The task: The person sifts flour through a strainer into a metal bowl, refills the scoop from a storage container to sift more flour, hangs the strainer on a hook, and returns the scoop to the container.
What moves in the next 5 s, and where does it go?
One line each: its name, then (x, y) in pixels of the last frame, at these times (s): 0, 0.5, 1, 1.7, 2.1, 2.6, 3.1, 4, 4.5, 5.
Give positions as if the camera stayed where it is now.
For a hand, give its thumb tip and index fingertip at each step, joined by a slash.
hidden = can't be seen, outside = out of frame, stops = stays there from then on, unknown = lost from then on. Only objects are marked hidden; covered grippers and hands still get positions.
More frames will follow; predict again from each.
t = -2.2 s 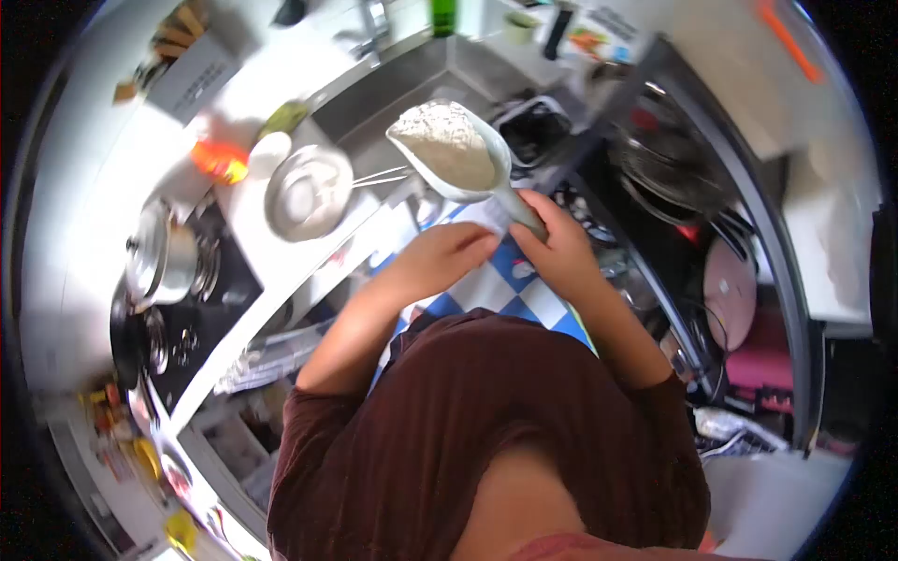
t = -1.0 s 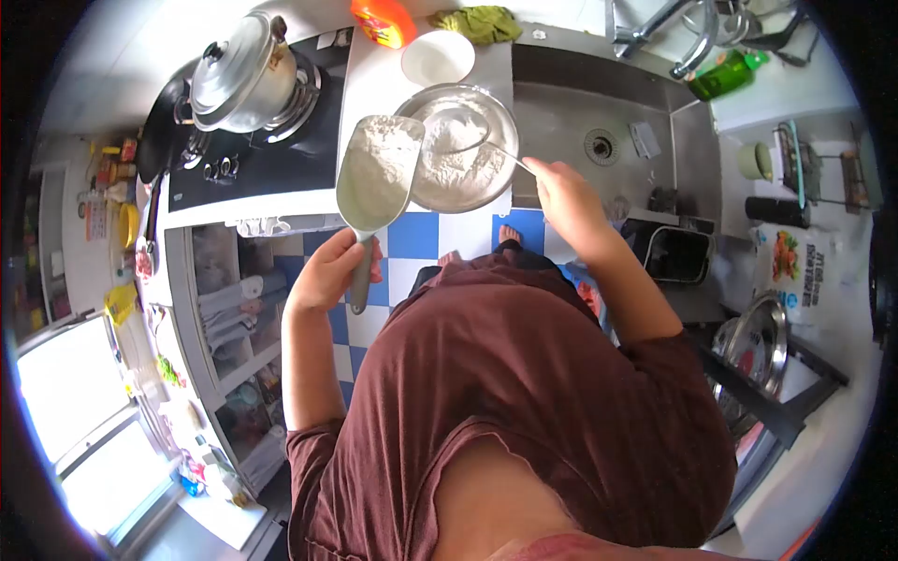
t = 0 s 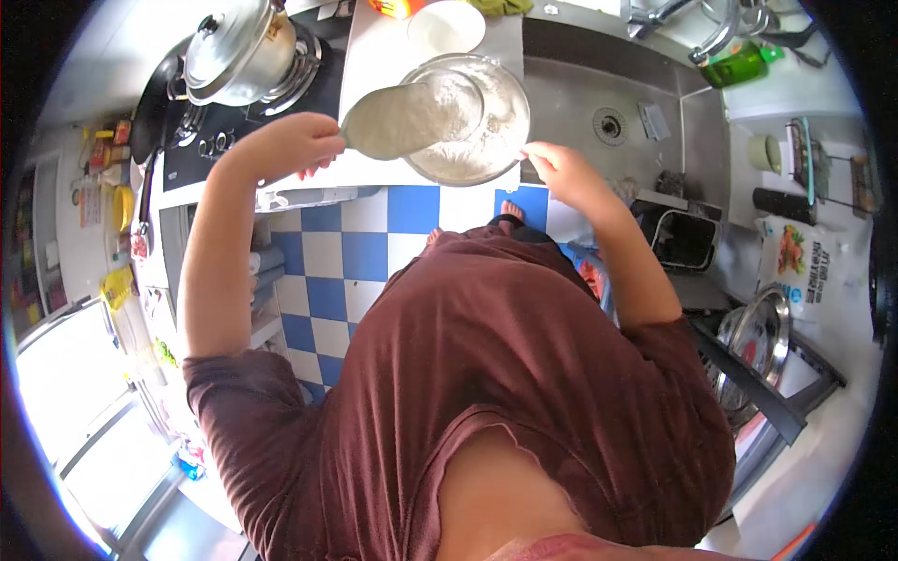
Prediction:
pale green plastic scoop: (394, 122) (404, 104) (412, 96) (403, 89) (402, 86) (385, 94) (383, 107) stops
metal mesh strainer: (452, 107) (457, 108) (465, 108) (462, 100) (461, 97) (466, 101) (469, 100) (469, 106) (467, 108) (464, 113)
left hand: (341, 145)/(326, 159) (356, 108)/(335, 121) (361, 93)/(339, 105) (352, 86)/(331, 99) (349, 85)/(326, 99) (337, 110)/(321, 125) (336, 149)/(335, 164) (341, 151)/(347, 161) stops

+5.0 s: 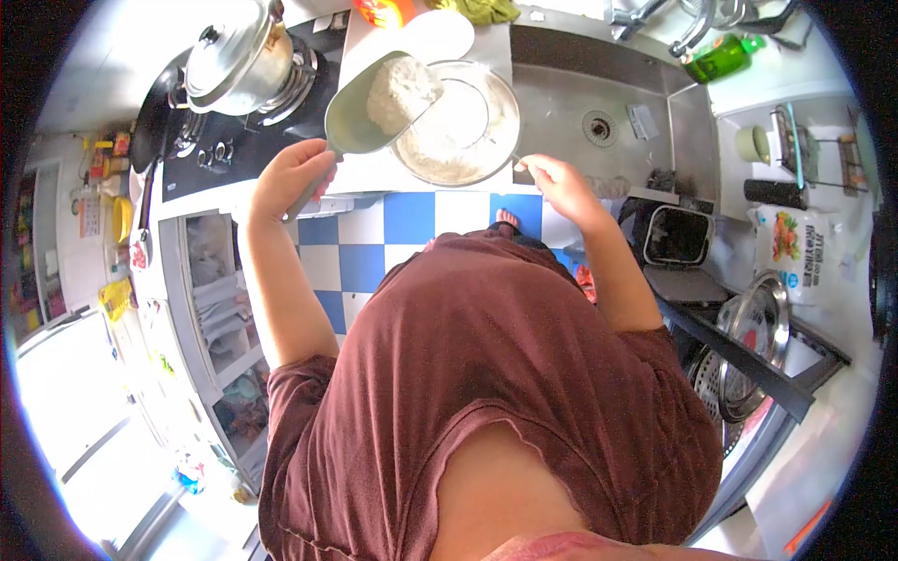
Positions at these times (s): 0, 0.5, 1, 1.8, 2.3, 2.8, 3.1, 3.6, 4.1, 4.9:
pale green plastic scoop: (375, 109) (373, 112) (378, 110) (411, 102) (408, 96) (403, 93) (400, 93) (402, 88) (399, 79) (382, 80)
left hand: (332, 156)/(340, 162) (331, 155)/(330, 169) (331, 130)/(318, 145) (359, 102)/(341, 113) (361, 96)/(344, 105) (356, 97)/(339, 107) (355, 97)/(336, 106) (353, 94)/(338, 101) (355, 95)/(340, 89) (350, 132)/(344, 127)

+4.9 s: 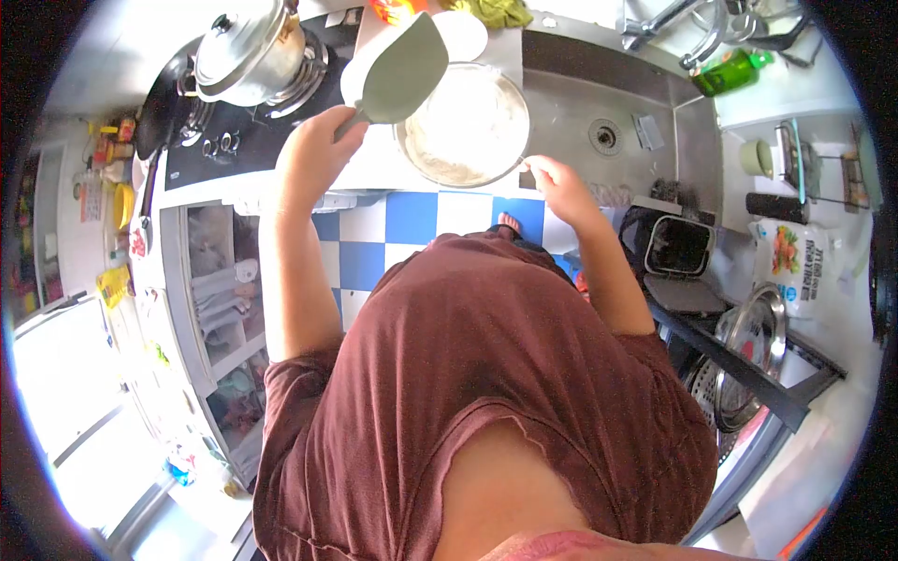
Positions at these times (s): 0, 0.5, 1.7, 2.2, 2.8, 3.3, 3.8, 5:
pale green plastic scoop: (397, 77) (393, 81) (388, 93) (388, 102) (394, 112) stops
metal mesh strainer: (462, 111) (459, 110) (471, 103) (485, 92) (479, 98) (476, 102) (475, 107) (475, 112)
left hand: (362, 127)/(356, 123) (363, 138)/(364, 143) (358, 149)/(361, 160) (360, 158)/(363, 163) (370, 165)/(367, 168) stops
right hand: (534, 167)/(526, 163) (535, 162)/(527, 159) (543, 173)/(536, 174) (551, 165)/(542, 165) (549, 168)/(540, 168) (554, 170)/(547, 166) (552, 175)/(546, 172) (553, 181)/(548, 178)

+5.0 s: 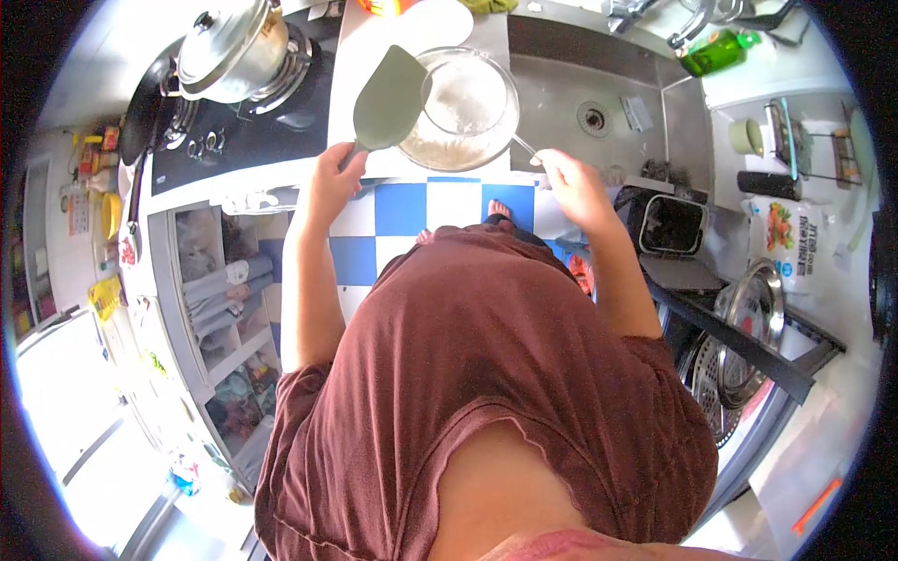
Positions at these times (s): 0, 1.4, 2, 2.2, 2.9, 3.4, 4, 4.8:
pale green plastic scoop: (387, 102) (377, 97) (407, 84) (449, 71) (505, 75) (484, 71) (423, 64) (386, 96)
metal mesh strainer: (464, 95) (464, 71) (509, 76) (619, 116) (704, 231) (694, 224) (661, 89) (564, 30)
left hand: (363, 154)/(363, 160) (357, 154)/(361, 158) (373, 134)/(375, 138) (410, 117)/(409, 124) (458, 103)/(450, 115) (438, 103)/(437, 112) (383, 115)/(387, 125) (360, 150)/(360, 153)
right hand: (546, 161)/(541, 159) (556, 151)/(547, 141) (571, 172)/(563, 165) (613, 215)/(603, 204) (655, 261)/(666, 257) (652, 257)/(662, 252) (646, 207)/(640, 177) (606, 146)/(587, 120)

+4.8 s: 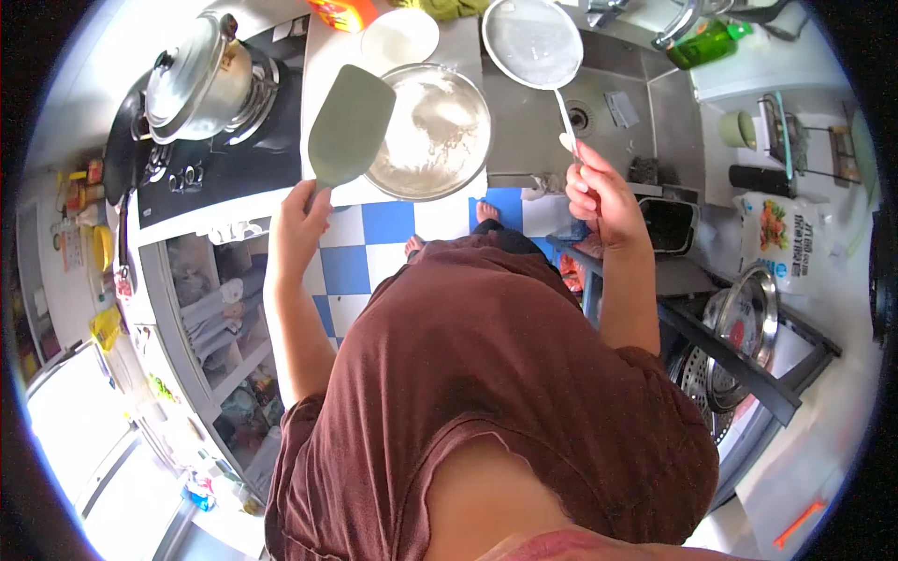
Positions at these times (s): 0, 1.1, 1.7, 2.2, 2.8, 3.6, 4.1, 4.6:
pale green plastic scoop: (348, 132) (383, 130) (387, 111) (420, 123) (547, 97) (564, 190) (479, 129) (491, 48)
metal mesh strainer: (533, 41) (531, 49) (534, 60) (562, 64) (669, 104) (717, 266) (712, 249) (780, 96)
left hand: (327, 193)/(329, 193) (365, 192)/(355, 193) (364, 189)/(355, 184) (375, 175)/(366, 177) (506, 150)/(514, 161) (543, 243)/(556, 235) (455, 196)/(473, 195) (461, 123)/(479, 121)
right hand: (582, 169)/(562, 140) (577, 176)/(561, 143) (578, 181)/(565, 151) (596, 181)/(585, 151) (631, 248)/(628, 208) (649, 313)/(655, 286) (770, 176)/(747, 162) unknown

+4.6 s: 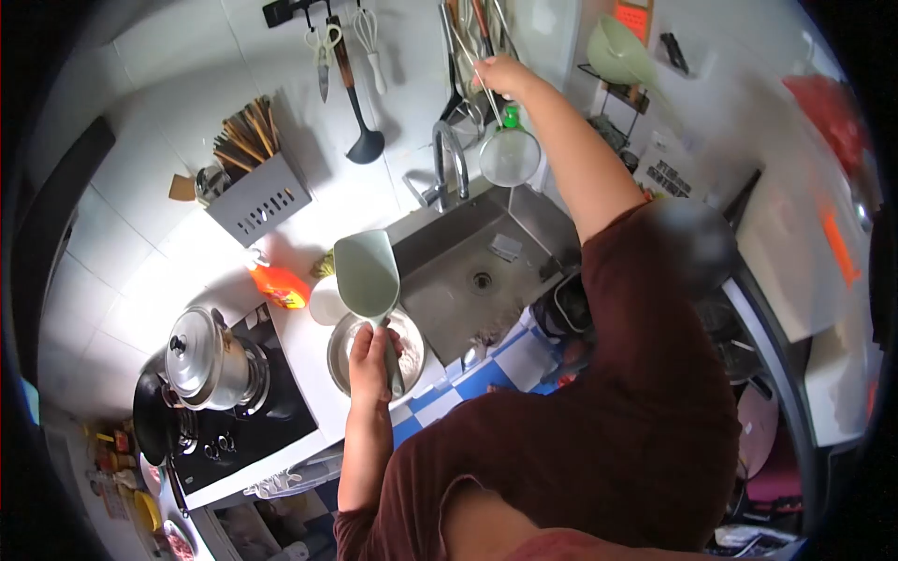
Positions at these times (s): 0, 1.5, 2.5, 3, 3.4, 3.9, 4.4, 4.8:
pale green plastic scoop: (369, 280) (434, 301) (516, 345) (473, 337) (438, 333) (414, 287) (409, 263) (408, 264)
metal mesh strainer: (508, 156) hidden hidden hidden hidden (456, 123) (463, 112) (481, 101)
left hand: (379, 328)/(388, 322) (472, 339)/(479, 334) (470, 399)/(476, 385) (453, 400)/(460, 390) (470, 376)/(476, 375) (425, 345)/(433, 340) (417, 324)/(425, 317) (415, 324)/(423, 319)
right hand: (471, 62)/(474, 83) (474, 363)/(476, 339) (552, 401)/(550, 384) (508, 392)/(508, 375) (464, 390)/(474, 373) (473, 235)/(473, 223) (450, 64)/(465, 59) (481, 44)/(484, 52)

